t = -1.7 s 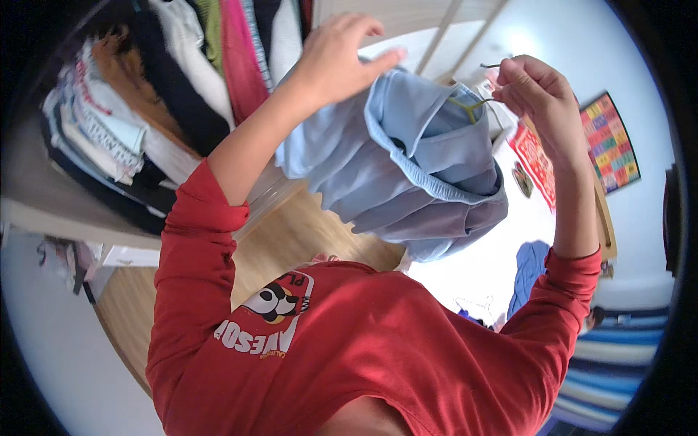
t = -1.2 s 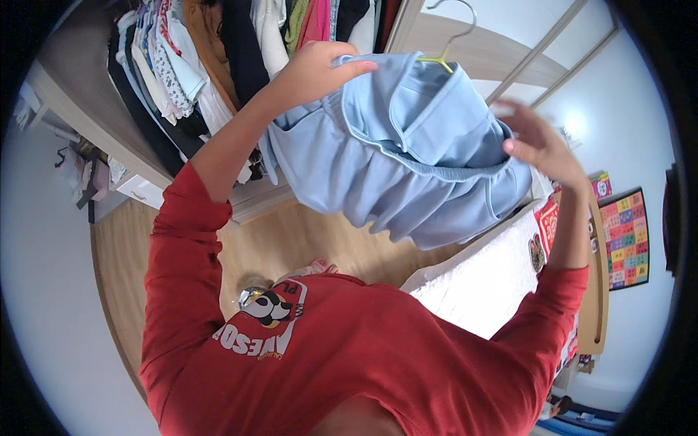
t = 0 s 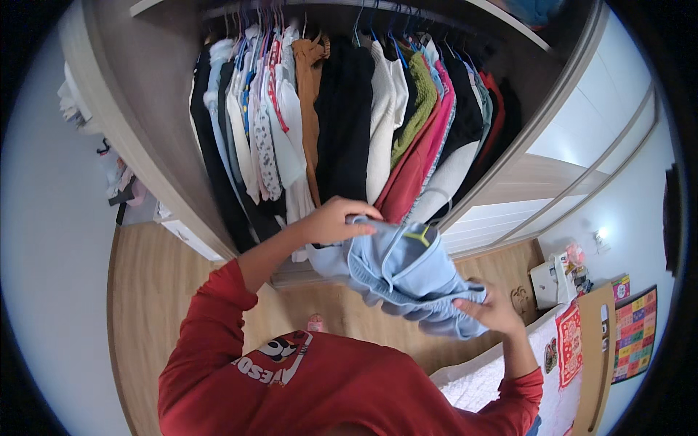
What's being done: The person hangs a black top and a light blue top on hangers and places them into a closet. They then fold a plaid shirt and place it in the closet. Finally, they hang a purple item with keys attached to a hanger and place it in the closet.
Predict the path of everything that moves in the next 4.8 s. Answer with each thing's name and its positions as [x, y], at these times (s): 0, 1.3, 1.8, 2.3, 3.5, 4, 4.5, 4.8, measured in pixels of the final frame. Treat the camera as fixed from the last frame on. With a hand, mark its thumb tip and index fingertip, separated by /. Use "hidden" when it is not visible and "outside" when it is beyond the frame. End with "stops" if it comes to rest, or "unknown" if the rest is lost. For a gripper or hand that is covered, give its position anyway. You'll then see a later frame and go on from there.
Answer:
light blue outfit on a yellow hanger: [401, 275] [386, 234] [368, 231] [369, 236] [407, 268] [385, 260] [344, 214] [353, 200]
brown drawstring trousers: [309, 104] [309, 104] [301, 110] [343, 95] [338, 128] [365, 130] [349, 101] [344, 98]
left hand: [372, 232]/[377, 219] [355, 78]/[345, 62] [305, 74]/[292, 51] [386, 83]/[370, 59] [356, 154]/[359, 153] [382, 170]/[383, 168] [335, 126]/[339, 123] [334, 69]/[326, 69]
right hand: [455, 305]/[461, 297] [426, 275]/[419, 260] [410, 270]/[404, 255] [409, 272]/[403, 259] [434, 318]/[431, 305] [416, 301]/[414, 288] [374, 252]/[372, 240] [386, 245]/[385, 232]

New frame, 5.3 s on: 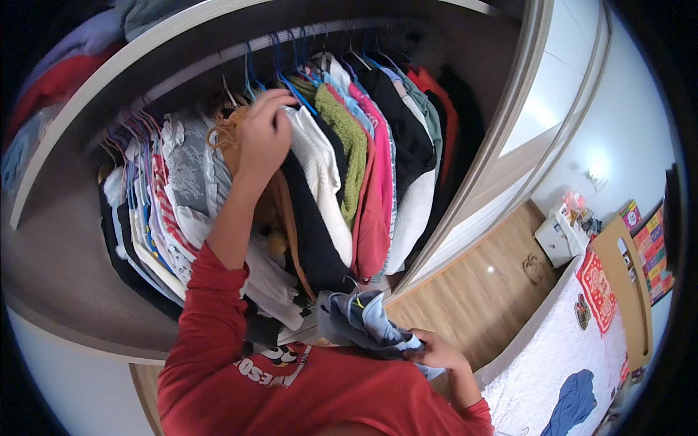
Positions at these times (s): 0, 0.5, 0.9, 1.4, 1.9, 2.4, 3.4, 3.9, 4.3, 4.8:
light blue outfit on a yellow hanger: [362, 322] [376, 319] [362, 318] [362, 324] [330, 308] [290, 284] [225, 190] [247, 171] [235, 180] [240, 190]
brown drawstring trousers: [267, 202] [267, 202] [267, 202] [259, 152] [259, 137] [193, 161] stops
white and gray lace garment: [199, 180] [199, 180] [199, 180] [199, 180] [199, 180] [199, 189] [181, 191] [172, 189] stops
left hand: [284, 113]/[294, 102] [332, 141]/[337, 123] [209, 138]/[213, 137] [258, 148]/[270, 149] [288, 143]/[297, 145] [227, 196]/[233, 195] [227, 189]/[227, 186] [250, 173]/[255, 170] [253, 180]/[258, 175] [228, 181]/[235, 178]
right hand: [404, 354]/[400, 340] [409, 348]/[405, 336] [403, 341]/[395, 328] [399, 344]/[393, 331] [356, 328]/[350, 314] [300, 299]/[299, 285] [213, 151]/[215, 131] [246, 133]/[256, 109] [223, 161]/[225, 134] [233, 154]/[235, 139]

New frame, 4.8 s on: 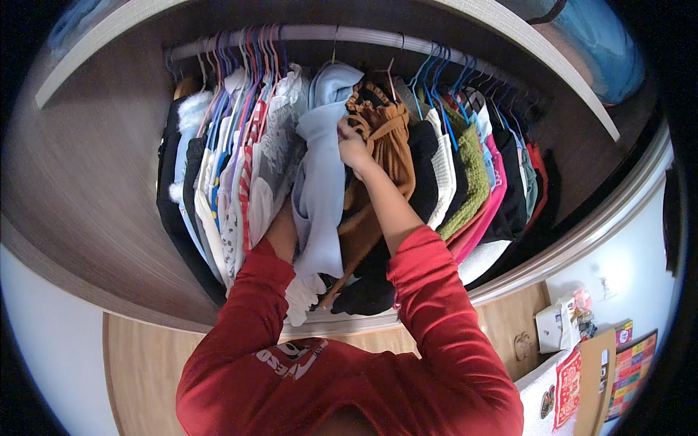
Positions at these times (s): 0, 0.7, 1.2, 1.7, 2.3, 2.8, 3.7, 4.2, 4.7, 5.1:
light blue outfit on a yellow hanger: [322, 174] [338, 176] [334, 185] [388, 178] stops
brown drawstring trousers: [387, 163] [384, 164] [419, 172] stops
white and gray lace garment: [278, 153] [278, 153] [278, 153] [287, 173] [277, 197] [286, 214] [297, 205] [373, 220] [375, 218] [319, 209]
left hand: [312, 160]/[317, 158] [348, 149]/[314, 110] [343, 144]/[323, 97] [329, 135]/[330, 131] [323, 261]/[317, 253] [289, 308]/[285, 304] [346, 341]/[352, 330] [325, 234]/[337, 225] [306, 226]/[302, 210] [309, 190]/[308, 180]
right hand: [333, 136]/[338, 121] [384, 104]/[384, 95] [355, 230]/[343, 211] [440, 364]/[433, 355] [428, 389]/[423, 381] [410, 367]/[404, 359] [290, 137]/[304, 135] [386, 130]/[394, 115] [386, 149]/[395, 124] [311, 169]/[329, 127]

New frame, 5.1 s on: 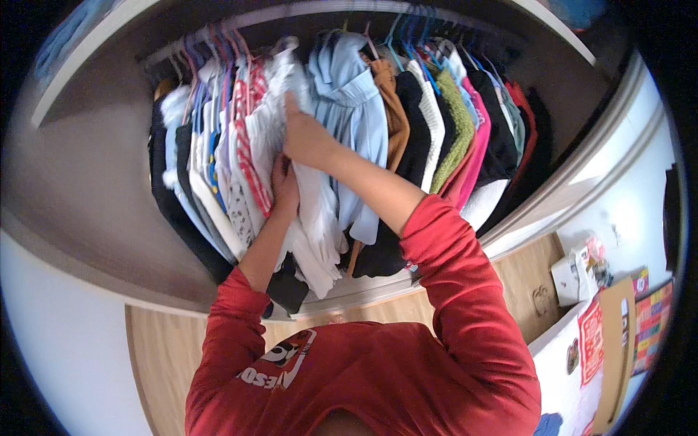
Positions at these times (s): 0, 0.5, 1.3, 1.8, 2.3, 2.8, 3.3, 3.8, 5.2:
white and gray lace garment: [305, 174] [327, 161] [345, 160] stops
pale garment with red patterned trim: [249, 153] [249, 153] [264, 179] [328, 158] stops
white floral-print garment: [240, 213] [240, 213] [261, 243] [309, 211] [281, 204] [309, 198] [302, 210] stops
left hand: [295, 160]/[293, 151] [321, 122]/[307, 107] [247, 149]/[231, 116] [294, 86]/[279, 78] [244, 76]/[251, 76] [276, 63]/[282, 65] [312, 95]/[319, 73] [393, 226]/[425, 213] [424, 217]/[425, 203]
right hand: [289, 136]/[301, 95] [365, 259]/[363, 252] [328, 287]/[319, 283] [388, 297]/[379, 292] [432, 307]/[426, 301] [427, 310]/[419, 304] [447, 335]/[441, 328] [438, 379]/[436, 369] [469, 401]/[468, 396]

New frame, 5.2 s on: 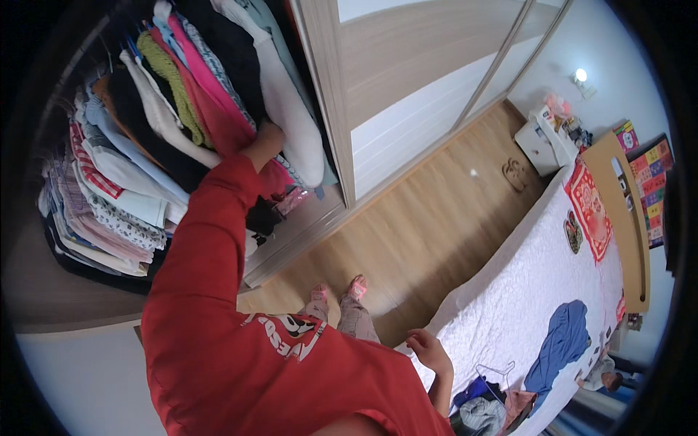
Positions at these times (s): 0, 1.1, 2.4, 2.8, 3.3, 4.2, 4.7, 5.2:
blue and white plaid garment: [482, 416] [482, 416] [489, 432] outside outside [499, 408] [528, 377] [463, 397]
black top: hidden [471, 417] [471, 417] [484, 418] [485, 428] [464, 308] [432, 327] [410, 281]
teal hanger: hidden hidden hidden [503, 406] [504, 398] [505, 361] [492, 348] [401, 296]
left hand: [286, 143]/[283, 128] [309, 318]/[306, 314] [388, 331]/[387, 328] [412, 339]/[412, 335] [474, 381]/[479, 370] [495, 371]/[496, 352] [460, 354]/[460, 342] [411, 296]/[432, 289]
right hand: [410, 340]/[410, 333] [395, 386]/[396, 378] outside/[495, 433] outside [525, 435]/[527, 432] [509, 393]/[509, 386] [553, 365]/[548, 355] [498, 403]/[499, 391]

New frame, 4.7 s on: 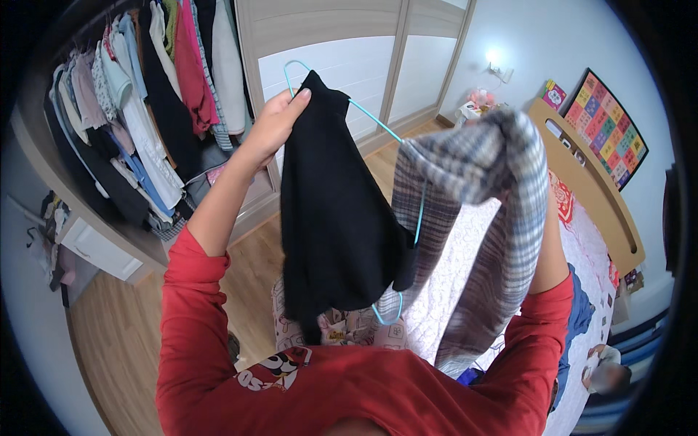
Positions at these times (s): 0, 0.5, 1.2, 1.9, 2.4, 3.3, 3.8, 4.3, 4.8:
blue and white plaid garment: [491, 174] [350, 159] [262, 203] [269, 99] [255, 40] [280, 143] [244, 154] [202, 169] [290, 44]
black top: [333, 213] [306, 180] [290, 280] [255, 136] [313, 98] [319, 167] [295, 156] [273, 147] [234, 180]
teal hanger: [380, 122] [258, 95] [256, 102] [209, 41] [140, 22] hidden hidden hidden [146, 25]
left hand: [310, 90]/[319, 102] [268, 96]/[289, 91] [296, 122]/[279, 83] [217, 100]/[233, 103] [184, 99]/[190, 78] outside unknown
right hand: [501, 115]/[482, 113] [378, 66]/[351, 41] [259, 120]/[234, 96] [248, 14]/[271, 2] outside outside unknown

